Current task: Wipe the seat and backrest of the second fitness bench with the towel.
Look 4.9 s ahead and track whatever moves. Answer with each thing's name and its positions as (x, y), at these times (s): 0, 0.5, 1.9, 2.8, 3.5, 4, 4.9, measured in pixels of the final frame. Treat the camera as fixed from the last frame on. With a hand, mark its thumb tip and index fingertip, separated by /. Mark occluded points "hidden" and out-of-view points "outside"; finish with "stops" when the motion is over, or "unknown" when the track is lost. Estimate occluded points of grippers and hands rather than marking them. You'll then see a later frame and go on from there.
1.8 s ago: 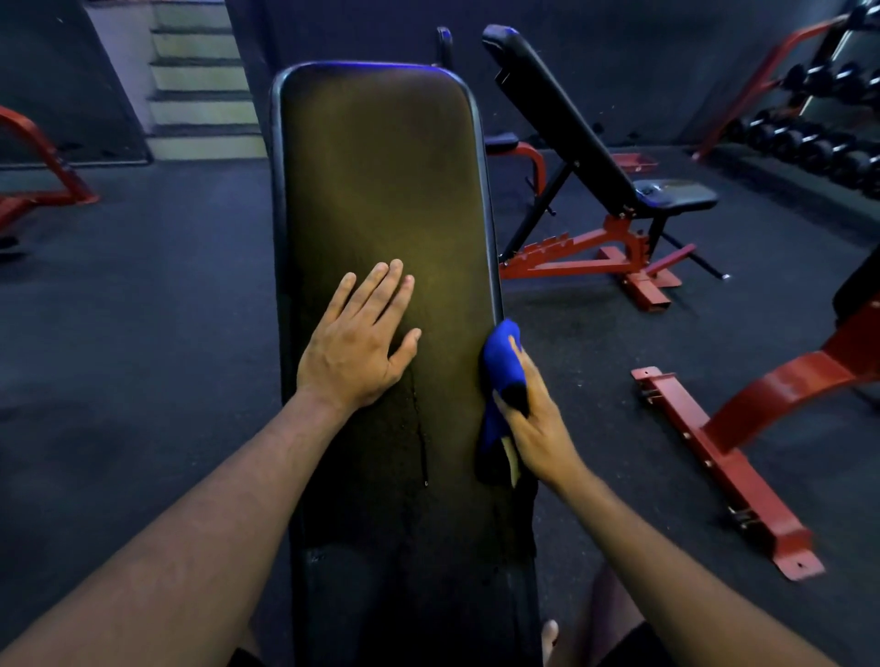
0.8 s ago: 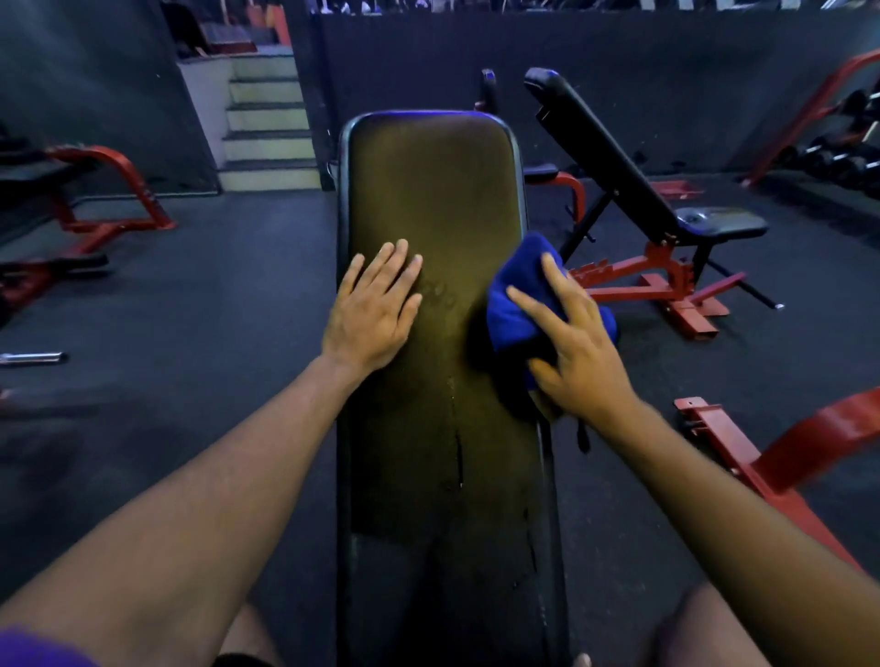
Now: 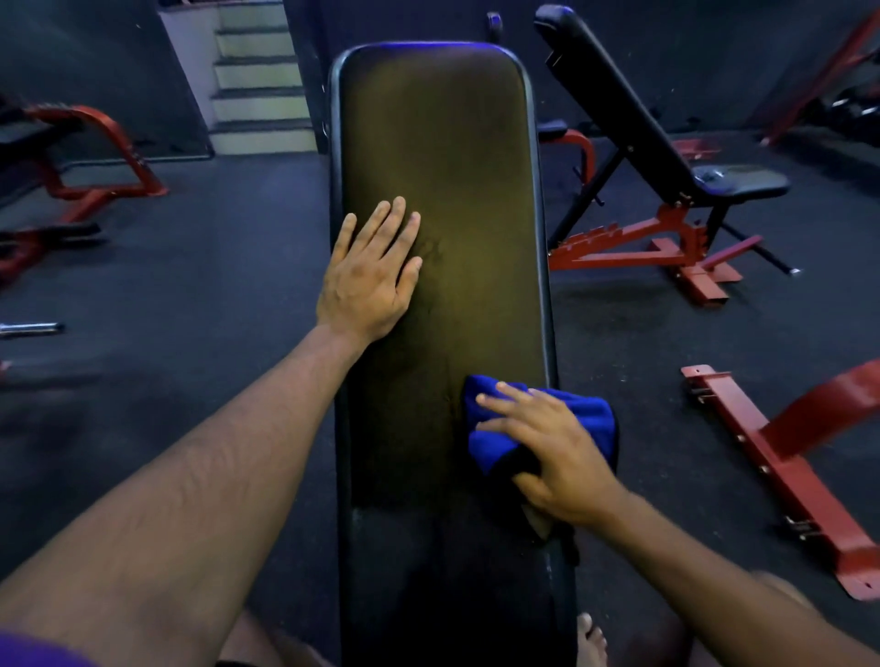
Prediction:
blue and black towel: (539, 429) (525, 317) (490, 303) (431, 361) (408, 266) (392, 313) (371, 251)
left hand: (411, 256)/(407, 214) (407, 259)/(407, 214) (385, 444)/(355, 393) (386, 497)/(359, 443) (385, 497)/(360, 445) (398, 510)/(357, 453) (415, 535)/(397, 473)
right hand: (517, 472)/(477, 422) (472, 357)/(463, 293) (500, 280)/(478, 232) (401, 402)/(351, 375) (381, 326)/(337, 280) (379, 324)/(321, 292) (329, 270)/(285, 241)

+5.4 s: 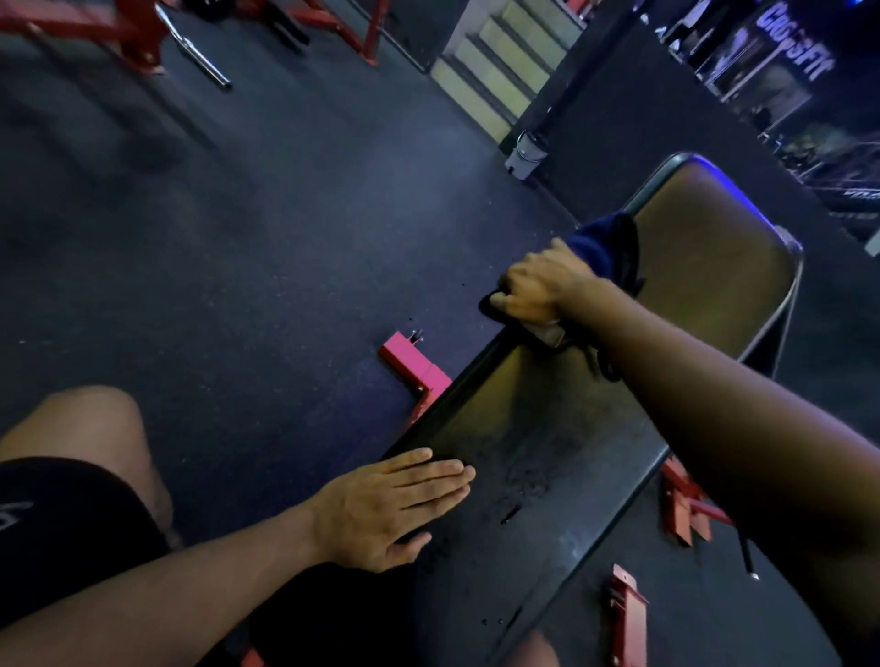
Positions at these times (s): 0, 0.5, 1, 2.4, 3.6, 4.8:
blue and black towel: (584, 268) (582, 282) (501, 354) (645, 548) (598, 536) (642, 483)
left hand: (428, 524)/(462, 477) (426, 523)/(464, 477) (425, 523)/(464, 478) (464, 560)/(501, 508) (476, 569)/(510, 513) (474, 570)/(510, 513)
right hand: (490, 292)/(516, 293) (505, 295)/(513, 285) (414, 382)/(437, 370) (674, 541)/(699, 517) (602, 522)/(644, 505) (663, 479)/(675, 470)

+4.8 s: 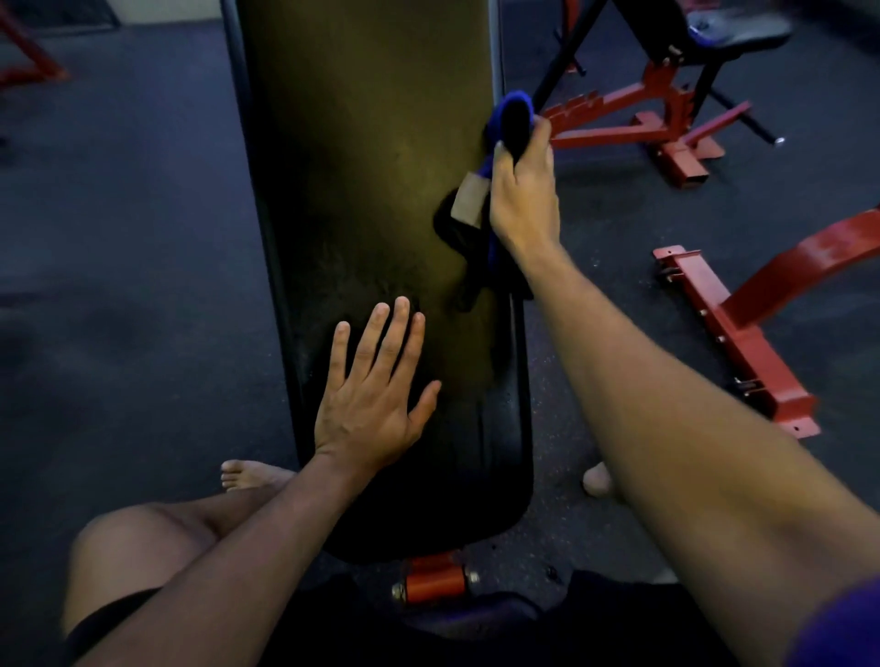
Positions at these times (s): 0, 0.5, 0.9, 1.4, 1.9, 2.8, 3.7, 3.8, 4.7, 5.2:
blue and black towel: (500, 172) (517, 399) (530, 435) (292, 105) (250, 214) (308, 336) (316, 376) (315, 369) (319, 380) (328, 484)
left hand: (429, 379)/(409, 314) (429, 381)/(409, 315) (427, 381)/(406, 315) (388, 415)/(355, 357) (392, 448)/(363, 393) (300, 189)/(323, 127) (328, 230)/(334, 167) (329, 232)/(335, 169) (327, 229)/(330, 169) (335, 230)/(337, 164)
right hand: (504, 147)/(518, 127) (514, 416)/(526, 372) (537, 427)/(539, 391) (301, 143)/(232, 72) (215, 323)/(258, 288) (271, 432)/(261, 390) (256, 463)/(259, 420) (252, 447)/(261, 403) (266, 471)/(269, 428) (303, 539)/(268, 502)

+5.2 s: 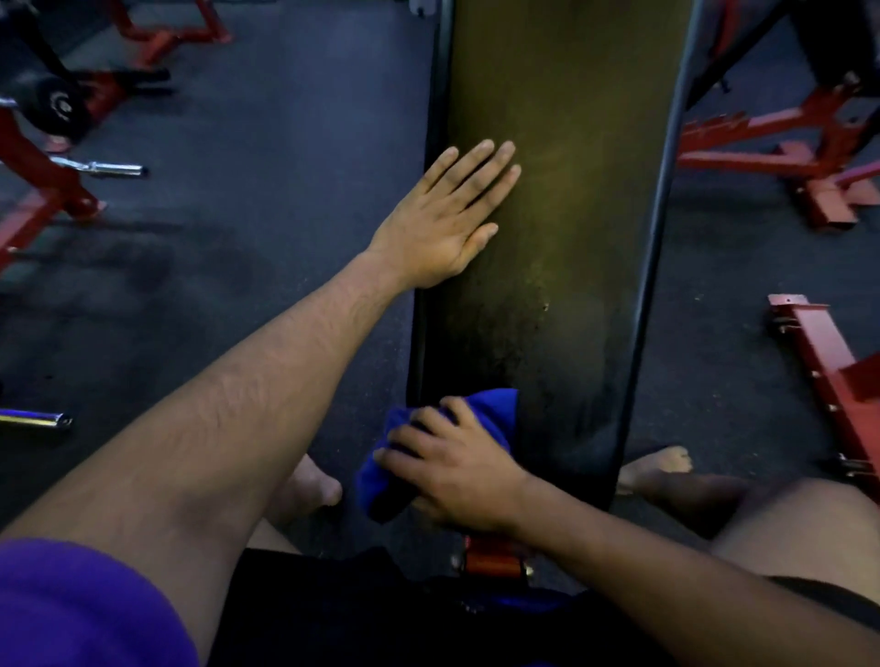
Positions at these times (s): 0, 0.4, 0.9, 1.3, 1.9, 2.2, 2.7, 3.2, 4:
blue and black towel: (437, 447) (625, 235) (611, 355) (587, 474) (606, 420) (578, 515) (609, 323) (592, 527) (530, 245)
left hand: (491, 222)/(508, 162) (518, 223)/(517, 164) (516, 225)/(513, 167) (512, 228)/(512, 170) (513, 231)/(512, 171) (515, 233)/(511, 172) (512, 232)/(510, 174) (512, 233)/(512, 174) (462, 426)/(437, 379)
right hand: (410, 488)/(386, 448) (585, 249)/(591, 178) (569, 391)/(568, 326) (559, 484)/(554, 414) (561, 453)/(567, 383) (555, 544)/(547, 475) (574, 350)/(574, 283) (566, 564)/(550, 495) (489, 276)/(466, 215)

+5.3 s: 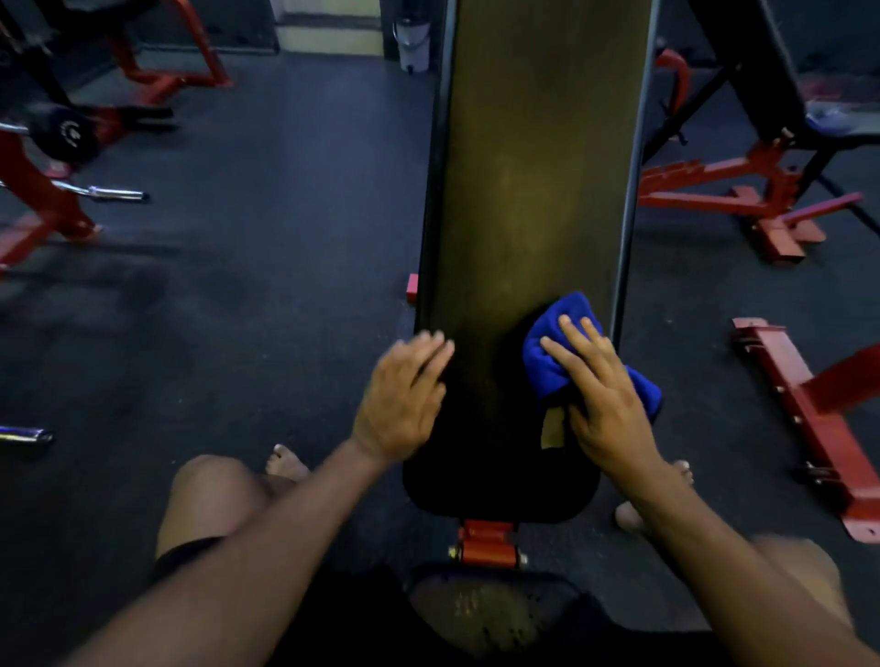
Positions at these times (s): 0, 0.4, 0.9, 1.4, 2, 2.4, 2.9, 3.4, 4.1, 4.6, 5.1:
blue and black towel: (580, 360) (552, 354) (517, 423) (482, 499) (468, 467) (458, 494) (585, 497) (446, 510) (512, 517) (424, 510) (408, 517)
left hand: (442, 366)/(444, 324) (504, 243)/(514, 194) (501, 244)/(512, 196) (501, 243)/(512, 196) (505, 246)/(513, 199) (533, 362)/(559, 314) (534, 396)/(558, 353) stops
right hand: (577, 392)/(544, 336) (509, 383)/(494, 321) (491, 440)/(454, 401) (450, 529)/(424, 512) (436, 511)/(421, 502) (419, 519)/(397, 486) (565, 498)/(609, 463) (470, 500)/(507, 534) (540, 520)/(560, 535) (481, 508)/(484, 520) (440, 521)/(434, 523)

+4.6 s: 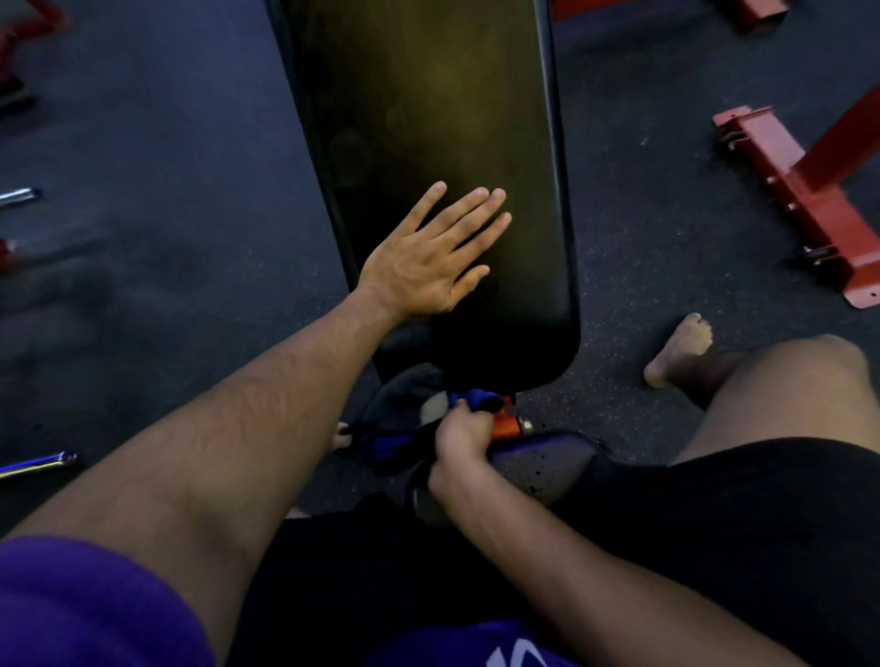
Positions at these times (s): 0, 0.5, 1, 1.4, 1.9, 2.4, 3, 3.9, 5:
blue and black towel: (419, 413) (400, 424) (375, 321) outside (61, 254) outside outside outside (621, 534)
left hand: (481, 262)/(497, 207) (480, 262)/(495, 208) (423, 222)/(446, 175) outside/(41, 31) (24, 216)/(133, 170) outside/(442, 555) (529, 533)/(523, 467) (523, 533)/(523, 463) (521, 534)/(523, 465)
right hand: (472, 394)/(481, 403) (432, 417)/(427, 421) (375, 284)/(368, 280) outside (63, 251)/(116, 211) outside outside/(664, 656) outside/(663, 651) (615, 501)/(618, 473)

